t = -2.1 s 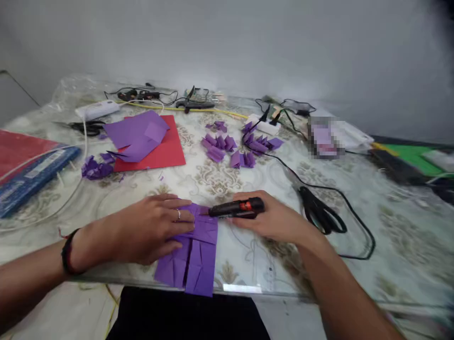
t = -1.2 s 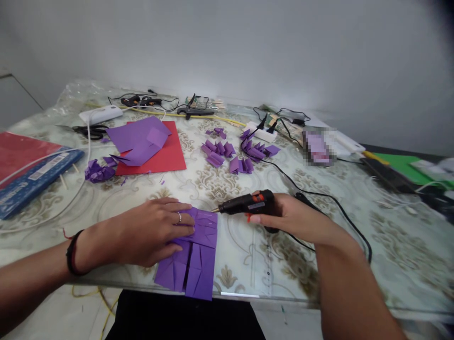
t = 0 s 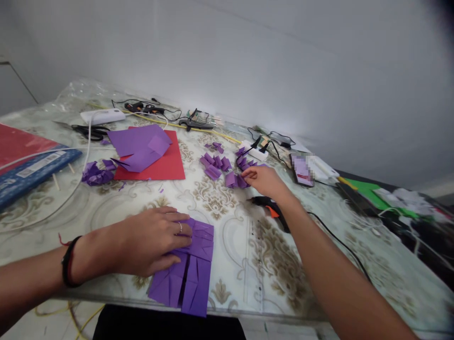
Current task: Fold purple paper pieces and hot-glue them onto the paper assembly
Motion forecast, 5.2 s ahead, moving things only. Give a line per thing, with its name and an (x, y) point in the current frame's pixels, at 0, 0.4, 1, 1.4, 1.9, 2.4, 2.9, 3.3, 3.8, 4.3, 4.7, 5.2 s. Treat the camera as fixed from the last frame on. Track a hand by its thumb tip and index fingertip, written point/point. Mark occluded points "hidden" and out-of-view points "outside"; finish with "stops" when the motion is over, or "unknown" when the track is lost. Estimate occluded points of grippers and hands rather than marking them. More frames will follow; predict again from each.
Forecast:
small folded purple paper piece: (242, 181) (232, 192) (195, 198) (200, 211) (202, 204) (226, 218) (231, 235) (229, 235) (232, 238) (229, 231) (208, 224) (202, 228)
left hand: (180, 256)/(190, 250) (199, 235)/(200, 231) (188, 204)/(188, 204) (194, 215)/(196, 193) (193, 209)/(185, 204) (194, 233)/(200, 233) (189, 240)/(194, 239) (188, 242)/(193, 239) (186, 242)/(193, 239) (182, 246)/(193, 239) stops
right hand: (247, 179)/(241, 178) (237, 194)/(234, 181) (204, 203)/(205, 205) (201, 206)/(210, 195) (197, 211)/(191, 201) (227, 221)/(227, 215) (236, 223)/(230, 221) (235, 236)/(226, 236) (234, 242)/(228, 238) (228, 232)/(223, 229) (207, 224)/(200, 217) (201, 228)/(194, 223)

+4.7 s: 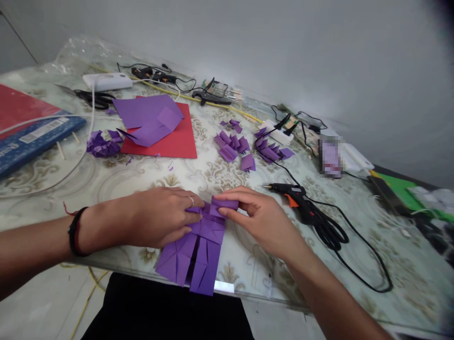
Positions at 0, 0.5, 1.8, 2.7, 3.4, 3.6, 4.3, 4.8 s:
small folded purple paper piece: (224, 207) (217, 210) (213, 212) (213, 213) (212, 214) (212, 217) stops
right hand: (219, 207)/(212, 199) (212, 210)/(205, 204) (214, 211)/(209, 214) (213, 211)/(209, 215) (214, 212)/(209, 216) (213, 213)/(207, 217) (214, 216)/(205, 217) (225, 207)/(216, 211)

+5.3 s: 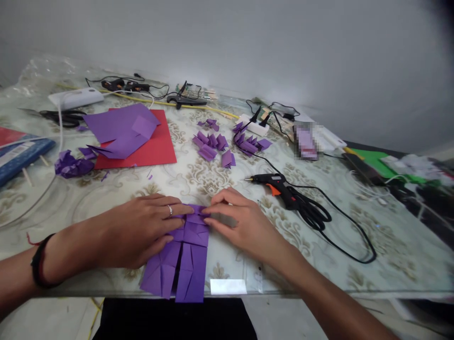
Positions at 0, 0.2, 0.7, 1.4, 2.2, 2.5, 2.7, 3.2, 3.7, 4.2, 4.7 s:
left hand: (170, 234)/(190, 227) (171, 232)/(191, 227) (172, 232)/(189, 220) (182, 216)/(183, 220) (178, 216)/(179, 224) (175, 206)/(173, 215) (170, 194)/(161, 200) (165, 183)/(179, 190) (179, 209)/(178, 208) (180, 193)/(182, 196) (179, 196)/(184, 199)
right hand: (206, 217)/(201, 216) (205, 220)/(201, 215) (204, 220)/(200, 214) (198, 216)/(193, 216) (195, 232)/(190, 217) (192, 242)/(189, 218) (194, 250)/(192, 221) (198, 249)/(189, 222) (195, 210)/(191, 199) (192, 207)/(192, 194) (192, 208)/(191, 211)

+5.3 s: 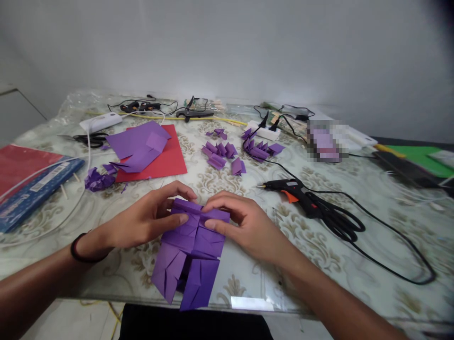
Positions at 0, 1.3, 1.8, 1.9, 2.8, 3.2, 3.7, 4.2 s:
purple folded paper assembly: (191, 251) (190, 257) (187, 258) (187, 259) (189, 255) (194, 258) (203, 254) (199, 243)
left hand: (192, 216)/(195, 205) (196, 214)/(191, 196) (195, 224)/(184, 229) (195, 227)/(188, 230) (194, 220)/(178, 230) (195, 227)/(165, 229) (199, 223)/(197, 210) (195, 217)/(207, 213)
right hand: (202, 221)/(200, 214) (198, 220)/(210, 229) (195, 221)/(212, 231) (195, 224)/(213, 232) (198, 211)/(222, 230) (195, 217)/(222, 231) (199, 212)/(221, 230) (288, 199)/(299, 201)

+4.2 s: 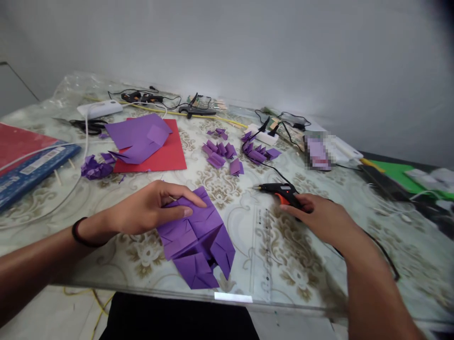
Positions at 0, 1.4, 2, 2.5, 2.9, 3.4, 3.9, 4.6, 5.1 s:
black hot glue gun: (284, 192) (245, 227) (238, 228) (240, 229) (238, 232) (238, 232) (246, 228) (254, 222) (255, 220)
purple folded paper assembly: (196, 237) (186, 247) (185, 249) (184, 247) (183, 245) (181, 241) stops
left hand: (195, 212)/(206, 209) (189, 218)/(203, 216) (190, 219)/(204, 217) (188, 218)/(203, 217) (186, 215)/(200, 213) stops
right hand: (281, 201)/(290, 204) (221, 237)/(238, 243) (218, 236)/(243, 242) (219, 238)/(244, 244) (219, 241)/(241, 248) (221, 240)/(245, 248) (226, 236)/(253, 243) (234, 232)/(256, 237) (234, 230)/(258, 234)

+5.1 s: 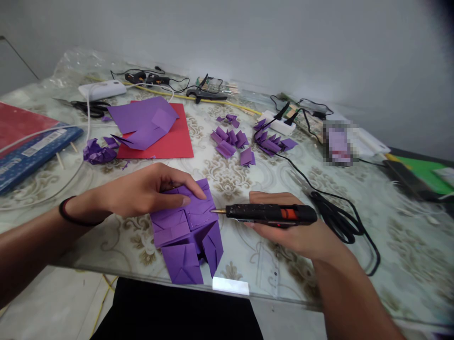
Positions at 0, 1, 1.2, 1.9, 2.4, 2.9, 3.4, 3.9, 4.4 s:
black hot glue gun: (270, 213) (250, 223) (251, 222) (264, 217) (272, 215) (257, 220) (255, 220) (267, 220) (256, 225)
right hand: (243, 223)/(270, 229) (226, 227)/(248, 237) (227, 225)/(252, 235) (239, 218)/(266, 230) (245, 219)/(275, 230) (236, 222)/(264, 233) (235, 223)/(261, 232) (241, 221)/(266, 233) (232, 228)/(255, 239)

